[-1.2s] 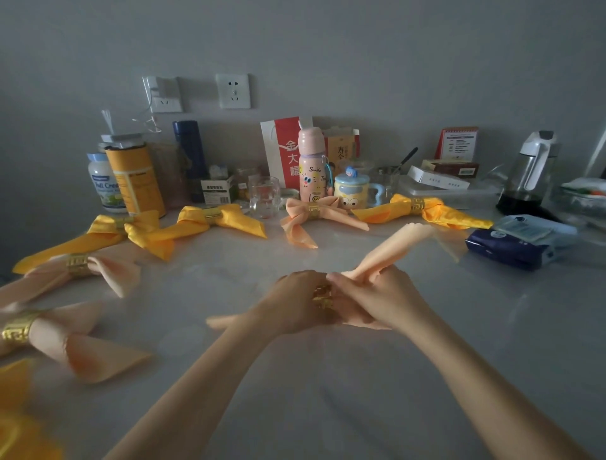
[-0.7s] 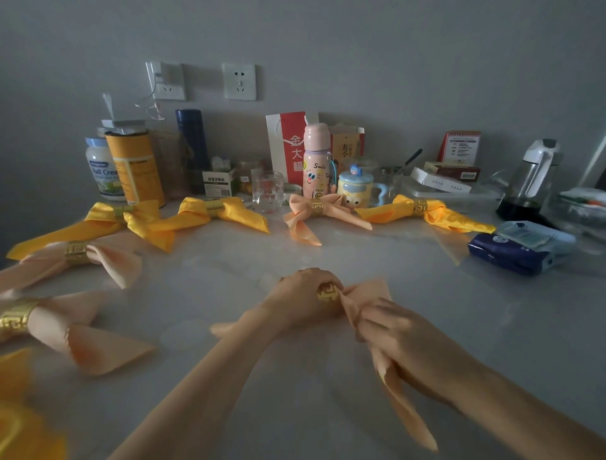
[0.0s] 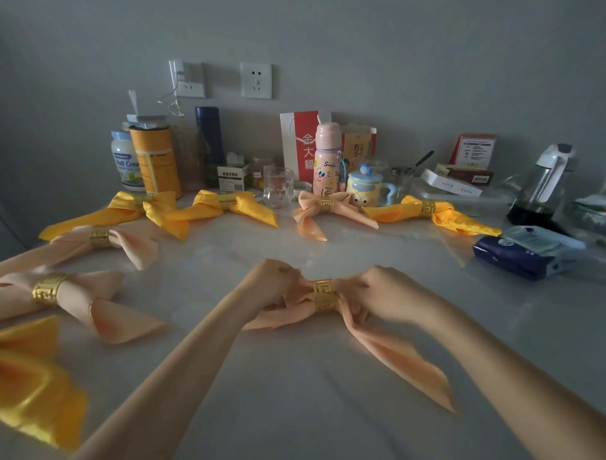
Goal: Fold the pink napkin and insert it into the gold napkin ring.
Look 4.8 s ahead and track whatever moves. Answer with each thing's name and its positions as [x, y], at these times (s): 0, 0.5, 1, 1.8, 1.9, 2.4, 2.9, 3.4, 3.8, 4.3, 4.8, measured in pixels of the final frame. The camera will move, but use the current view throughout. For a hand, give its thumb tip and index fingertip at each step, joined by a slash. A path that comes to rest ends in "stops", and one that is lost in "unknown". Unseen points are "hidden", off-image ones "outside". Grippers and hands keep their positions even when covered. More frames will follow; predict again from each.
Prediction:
pink cloth napkin: [341, 304] [332, 305] [323, 296] [332, 283] [330, 281] [335, 276] [315, 277] [324, 261] [298, 257] [269, 249] [263, 248]
gold napkin ring: [324, 295] [323, 298] [333, 286] [347, 276] [348, 272] [341, 267] [306, 267] [317, 253] [290, 249] [256, 243] [253, 243]
left hand: [297, 269]/[302, 283] [306, 287]/[300, 296] [307, 285]/[321, 284] [319, 264]/[327, 285] [315, 257]/[330, 284] [330, 260]/[327, 285] [296, 249]/[301, 267] [302, 261]/[289, 265] [280, 268]/[282, 275] [247, 249]/[236, 243] [375, 225]/[373, 214]
right hand: [331, 282]/[350, 313] [316, 282]/[325, 298] [329, 275]/[331, 284] [345, 263]/[353, 272] [343, 259]/[351, 269] [342, 282]/[339, 266] [317, 267]/[314, 262] [332, 251]/[329, 250] [298, 254]/[296, 263] [287, 243]/[290, 233] [456, 233]/[465, 213]

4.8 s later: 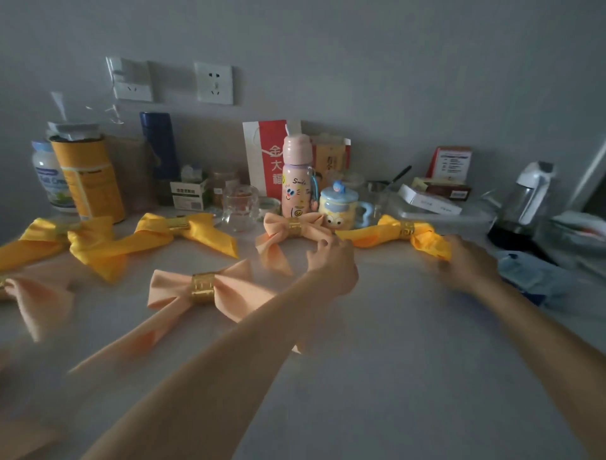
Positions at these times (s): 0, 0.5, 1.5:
yellow napkin bow with gold ring: [406, 232] [407, 232] [362, 315]
left hand: [351, 258]/[348, 243] [366, 236]/[367, 226] [353, 396]/[333, 372]
right hand: [440, 262]/[448, 239] [432, 246]/[433, 251] [409, 382]/[396, 359]

